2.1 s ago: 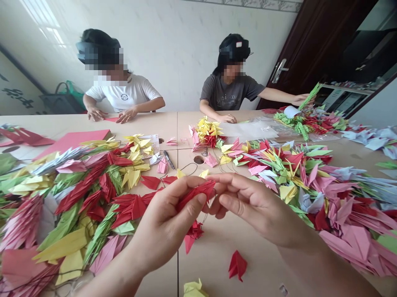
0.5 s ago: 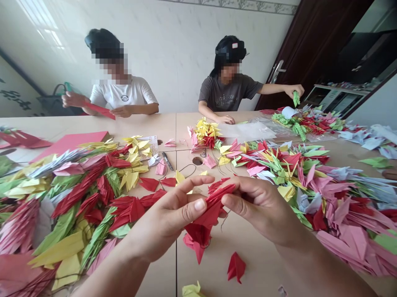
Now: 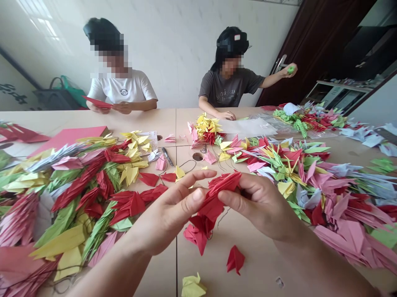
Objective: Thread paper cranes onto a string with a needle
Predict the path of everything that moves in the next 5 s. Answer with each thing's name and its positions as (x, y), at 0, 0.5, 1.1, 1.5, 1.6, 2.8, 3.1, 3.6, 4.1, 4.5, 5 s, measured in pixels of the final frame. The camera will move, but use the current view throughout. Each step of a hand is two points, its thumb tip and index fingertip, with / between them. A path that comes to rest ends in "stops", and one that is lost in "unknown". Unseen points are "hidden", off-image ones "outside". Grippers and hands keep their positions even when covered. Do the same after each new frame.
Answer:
long bunch of strung red paper cranes: (214, 200) (229, 187) (239, 177) (224, 186) (222, 188) (235, 178) (243, 174) (260, 165) (264, 162) (269, 164) (256, 173)
left hand: (203, 186)/(215, 174) (222, 218)/(223, 196) (213, 203)/(214, 187) (214, 207)/(206, 189) (216, 206)/(206, 189) (217, 210)/(214, 191) (217, 202)/(212, 195) (210, 198)/(208, 201) (206, 197)/(206, 200) (201, 202)/(206, 196) (218, 224)/(218, 205)
right hand: (214, 191)/(216, 201) (236, 174)/(228, 182) (247, 168)/(244, 180) (230, 178)/(238, 194) (227, 179)/(229, 193) (236, 172)/(239, 185) (246, 167)/(246, 180) (264, 160)/(259, 169) (270, 155)/(265, 164) (268, 163)/(264, 172) (255, 174)/(254, 184)

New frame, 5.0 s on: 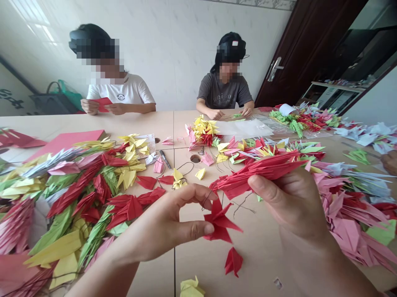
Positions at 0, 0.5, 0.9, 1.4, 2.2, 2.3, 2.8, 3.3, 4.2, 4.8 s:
long bunch of strung red paper cranes: (249, 175) (239, 182) (241, 183) (242, 183) (248, 177) (248, 177) (242, 180) (227, 192) (215, 190) (216, 188)
left hand: (214, 226)/(214, 207) (180, 181)/(183, 201) (160, 157)/(159, 168) (181, 198)/(194, 175) (223, 233)/(226, 198) (224, 229)/(225, 200) (214, 208)/(211, 207) (218, 212)/(212, 209) (211, 201)/(204, 203) (211, 201)/(207, 181)
right hand: (247, 176)/(247, 186) (233, 181)/(246, 197) (235, 183)/(253, 204) (238, 183)/(245, 197) (248, 174)/(248, 184) (247, 174)/(247, 184) (242, 177)/(247, 191) (219, 195)/(225, 204) (230, 178)/(227, 197) (211, 202)/(213, 207)

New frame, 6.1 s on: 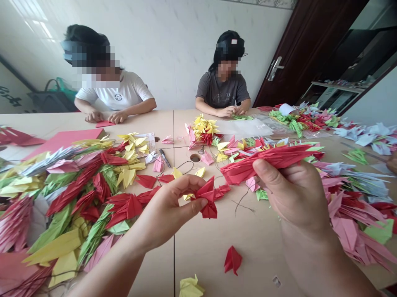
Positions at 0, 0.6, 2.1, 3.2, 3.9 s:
long bunch of strung red paper cranes: (254, 165) (249, 172) (251, 171) (275, 160) (264, 179)
left hand: (208, 198)/(208, 194) (203, 194)/(205, 191) (217, 233)/(208, 171) (211, 198)/(211, 183) (202, 206)/(214, 210)
right hand: (254, 163)/(260, 181) (242, 171)/(257, 194) (239, 172)/(240, 169) (266, 160)/(283, 169) (252, 180)/(262, 180)

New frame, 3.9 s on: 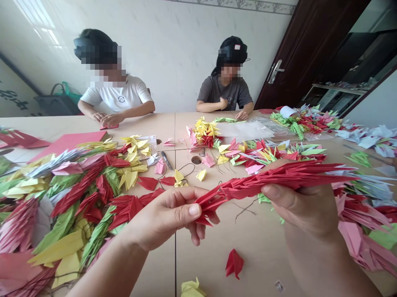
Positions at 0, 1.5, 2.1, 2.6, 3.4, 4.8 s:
long bunch of strung red paper cranes: (264, 181) (232, 181) (227, 193) (217, 190) (210, 203) (204, 219)
left hand: (204, 208)/(216, 211) (201, 196)/(217, 202) (222, 220)/(222, 222) (218, 202)/(217, 224) (221, 206)/(219, 218) (211, 191)/(212, 221)
right hand: (252, 182)/(262, 182) (227, 180)/(228, 189) (222, 199)/(225, 214) (216, 202)/(217, 199) (219, 185)/(220, 202) (217, 218)/(209, 196)

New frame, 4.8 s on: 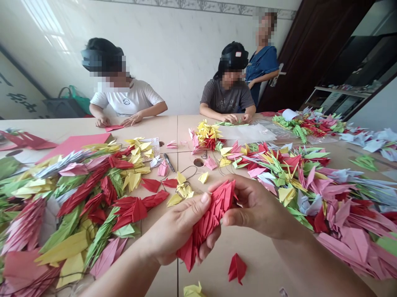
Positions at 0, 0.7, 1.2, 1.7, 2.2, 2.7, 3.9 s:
long bunch of strung red paper cranes: (208, 221) (209, 208) (215, 222) (216, 225) (215, 227) (205, 227) (202, 228)
left hand: (214, 194)/(216, 224) (213, 196)/(204, 217) (210, 225)/(206, 230) (215, 230)/(208, 226) (222, 258)/(214, 212) (183, 236)/(190, 224) (177, 236)/(180, 228)
right hand: (221, 220)/(213, 198) (234, 195)/(237, 206) (231, 212)/(227, 196) (220, 235)/(206, 220) (222, 233)/(206, 223) (215, 229)/(209, 218) (217, 231)/(211, 217)

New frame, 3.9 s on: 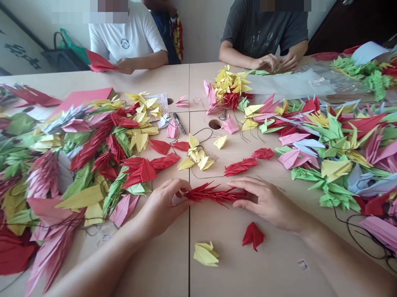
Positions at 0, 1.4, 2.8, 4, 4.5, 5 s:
long bunch of strung red paper cranes: (214, 195) (220, 198) (214, 200) (214, 196) (213, 125) (212, 91)
left hand: (187, 199)/(190, 192) (198, 203)/(207, 195) (197, 202)/(201, 193) (226, 204)/(220, 162) (204, 175)/(207, 154) (211, 181)/(213, 158)
right hand: (232, 200)/(225, 184) (232, 199)/(225, 190) (232, 203)/(225, 194) (216, 191)/(219, 196) unknown

